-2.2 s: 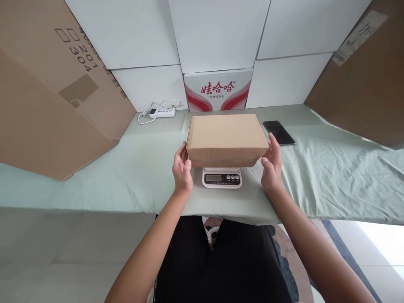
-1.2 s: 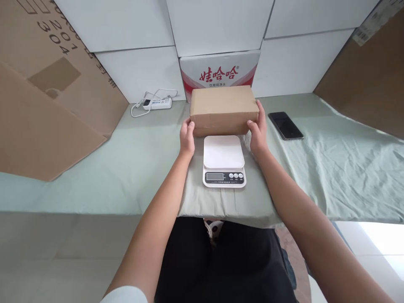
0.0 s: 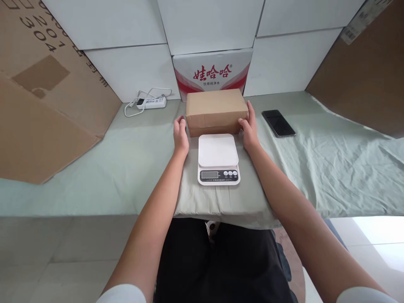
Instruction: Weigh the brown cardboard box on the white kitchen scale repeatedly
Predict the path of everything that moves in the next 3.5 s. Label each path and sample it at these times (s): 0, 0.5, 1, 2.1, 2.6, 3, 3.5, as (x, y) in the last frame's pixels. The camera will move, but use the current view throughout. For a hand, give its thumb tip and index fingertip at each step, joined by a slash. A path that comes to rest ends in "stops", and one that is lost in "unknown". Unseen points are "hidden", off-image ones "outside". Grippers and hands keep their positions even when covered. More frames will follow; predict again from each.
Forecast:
small brown cardboard box: (216, 112) (216, 112) (217, 110) (224, 132) (225, 132) (226, 131) (222, 94)
right hand: (237, 118)/(244, 99) (238, 118)/(244, 101) (236, 120)/(240, 102) (254, 148)/(263, 124) (259, 144)/(265, 122) (259, 145)/(264, 122) (252, 106)/(259, 81)

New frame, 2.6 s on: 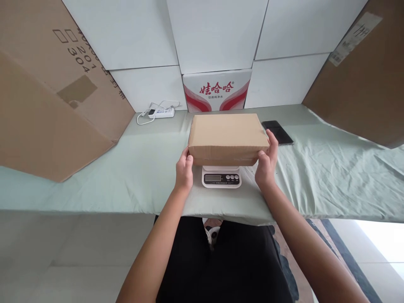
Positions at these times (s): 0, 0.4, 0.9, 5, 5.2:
small brown cardboard box: (227, 140) (228, 139) (225, 107) (223, 116) (228, 134)
left hand: (190, 153)/(195, 147) (191, 154)/(197, 148) (189, 122)/(194, 121) (188, 127)/(194, 125) (186, 148)/(192, 144)
right hand: (258, 151)/(263, 131) (258, 151)/(262, 131) (251, 118)/(257, 97) (245, 128)/(250, 108) (252, 149)/(260, 124)

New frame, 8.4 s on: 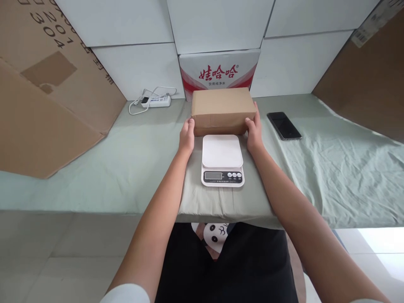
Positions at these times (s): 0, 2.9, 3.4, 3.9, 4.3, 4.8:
small brown cardboard box: (223, 111) (222, 113) (222, 113) (222, 113) (223, 105) (234, 131)
right hand: (245, 119)/(246, 103) (247, 116)/(251, 102) (249, 115)/(251, 103) (245, 117)/(245, 108) (246, 118)/(246, 102) (265, 151)/(269, 126)

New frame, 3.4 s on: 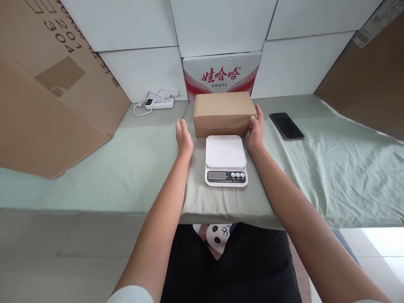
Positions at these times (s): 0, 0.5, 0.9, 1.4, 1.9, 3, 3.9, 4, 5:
small brown cardboard box: (224, 114) (224, 115) (226, 106) (237, 132) (237, 135) (231, 101) (225, 114) stops
right hand: (252, 116)/(253, 104) (248, 118)/(247, 109) (249, 119)/(248, 103) (268, 151)/(272, 127) (268, 151)/(270, 131) (258, 115)/(268, 91) (244, 118)/(251, 104) (245, 118)/(252, 104) (246, 121)/(248, 107)

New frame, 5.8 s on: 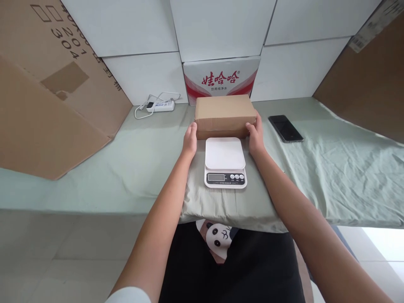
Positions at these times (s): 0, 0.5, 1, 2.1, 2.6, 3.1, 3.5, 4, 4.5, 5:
small brown cardboard box: (225, 116) (235, 119) (231, 134) (224, 116) stops
right hand: (245, 123)/(249, 110) (258, 138)/(268, 112) (264, 151)/(273, 127) (244, 121)/(251, 106) (257, 120)/(265, 108) (250, 121)/(254, 110) (250, 121)/(251, 111) (249, 124)/(250, 113) (249, 124)/(249, 116) (246, 125)/(246, 114)

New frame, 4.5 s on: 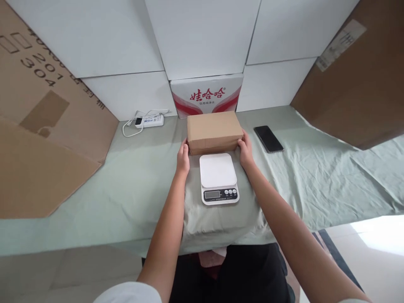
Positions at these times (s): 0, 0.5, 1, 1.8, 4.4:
small brown cardboard box: (214, 132) (216, 133) (216, 129) (221, 153) (216, 130)
left hand: (184, 143)/(190, 138) (188, 140)/(193, 136) (189, 144)/(192, 135) (185, 178)/(190, 160) (190, 143)/(195, 137)
right hand: (237, 140)/(236, 131) (234, 141)/(234, 129) (234, 142)/(237, 124) (249, 171)/(252, 145) (239, 138)/(236, 123)

